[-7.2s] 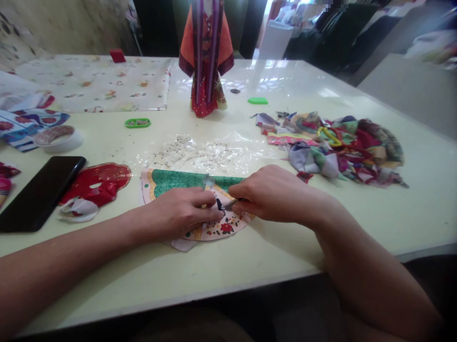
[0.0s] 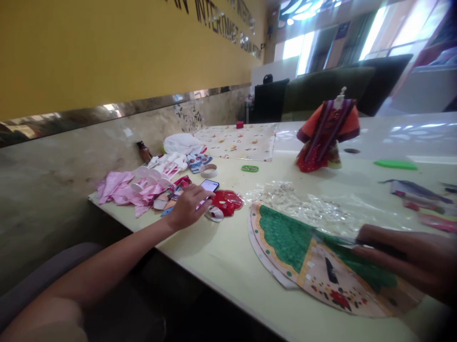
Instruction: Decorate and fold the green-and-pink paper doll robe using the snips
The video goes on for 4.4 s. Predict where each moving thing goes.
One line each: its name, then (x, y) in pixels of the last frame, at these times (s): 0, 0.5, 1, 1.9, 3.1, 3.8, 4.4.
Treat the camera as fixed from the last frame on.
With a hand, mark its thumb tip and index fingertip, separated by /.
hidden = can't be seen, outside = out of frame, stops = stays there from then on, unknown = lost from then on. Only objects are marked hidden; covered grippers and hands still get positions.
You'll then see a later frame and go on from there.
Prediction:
small dark metal snips: hidden hidden (359, 241) hidden (365, 246) (381, 212) (379, 217)
left hand: (210, 200)/(214, 198) (320, 268)/(295, 256) (300, 229)/(309, 228) (301, 234)/(305, 236) (312, 271)/(345, 276) (310, 222)/(320, 220) (325, 215)/(334, 215)

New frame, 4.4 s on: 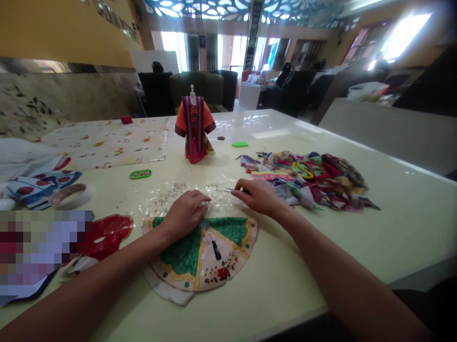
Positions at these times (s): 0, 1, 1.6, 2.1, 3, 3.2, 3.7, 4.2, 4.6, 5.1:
small dark metal snips: (233, 191) (221, 206) (218, 207) (218, 207) (218, 207) (218, 207) (219, 206) (222, 203) (220, 208) (220, 208)
left hand: (205, 206)/(211, 202) (206, 207)/(211, 207) (208, 207)/(211, 208) (208, 210)/(210, 208) (208, 210)/(210, 209) (208, 211)/(210, 209) (208, 210)/(210, 209) (207, 211)/(210, 210) (206, 210)/(210, 207) (209, 210)/(212, 212)
right hand: (233, 192)/(237, 192) (221, 208)/(230, 208) (219, 209)/(229, 209) (220, 209)/(229, 210) (219, 208)/(228, 211) (220, 207)/(229, 211) (219, 206)/(227, 211) (223, 204)/(231, 207) (222, 209)/(231, 210) (223, 209)/(231, 210)

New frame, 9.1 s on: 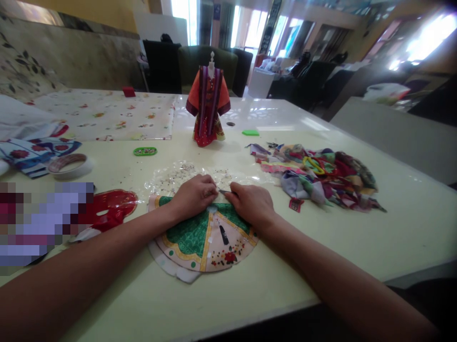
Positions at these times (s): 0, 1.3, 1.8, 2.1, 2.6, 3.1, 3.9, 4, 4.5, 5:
small dark metal snips: (226, 193) (233, 213) (232, 228) (232, 229) (231, 230) (231, 229) (231, 230) (231, 229) (234, 226) (235, 228)
left hand: (216, 195)/(217, 197) (217, 196)/(218, 198) (223, 199)/(223, 200) (223, 219)/(223, 223) (219, 228)/(221, 232) (218, 231)/(219, 235) stops
right hand: (227, 193)/(234, 196) (235, 215)/(250, 217) (238, 226)/(250, 228) (238, 227)/(250, 230) (238, 229)/(247, 229) (235, 228)/(240, 228) (237, 228)/(243, 230) (238, 228)/(247, 230) (238, 226)/(251, 226) (241, 228)/(253, 229)

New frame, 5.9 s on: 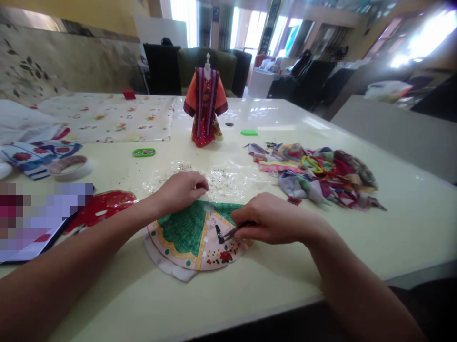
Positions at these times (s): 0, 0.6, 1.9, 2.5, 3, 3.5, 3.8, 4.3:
small dark metal snips: (231, 233) (231, 187) (228, 186) (229, 186) (235, 182) stops
left hand: (206, 190)/(206, 193) (213, 194)/(222, 190) (214, 193)/(221, 191) (212, 193)/(221, 191) (210, 190)/(220, 186) (211, 190)/(218, 190) (211, 189)/(221, 183) (210, 187)/(222, 181)
right hand: (236, 233)/(251, 233) (232, 189)/(239, 190) (229, 187)/(237, 189) (230, 187)/(236, 189) (236, 181)/(246, 188) (235, 185)/(247, 192) stops

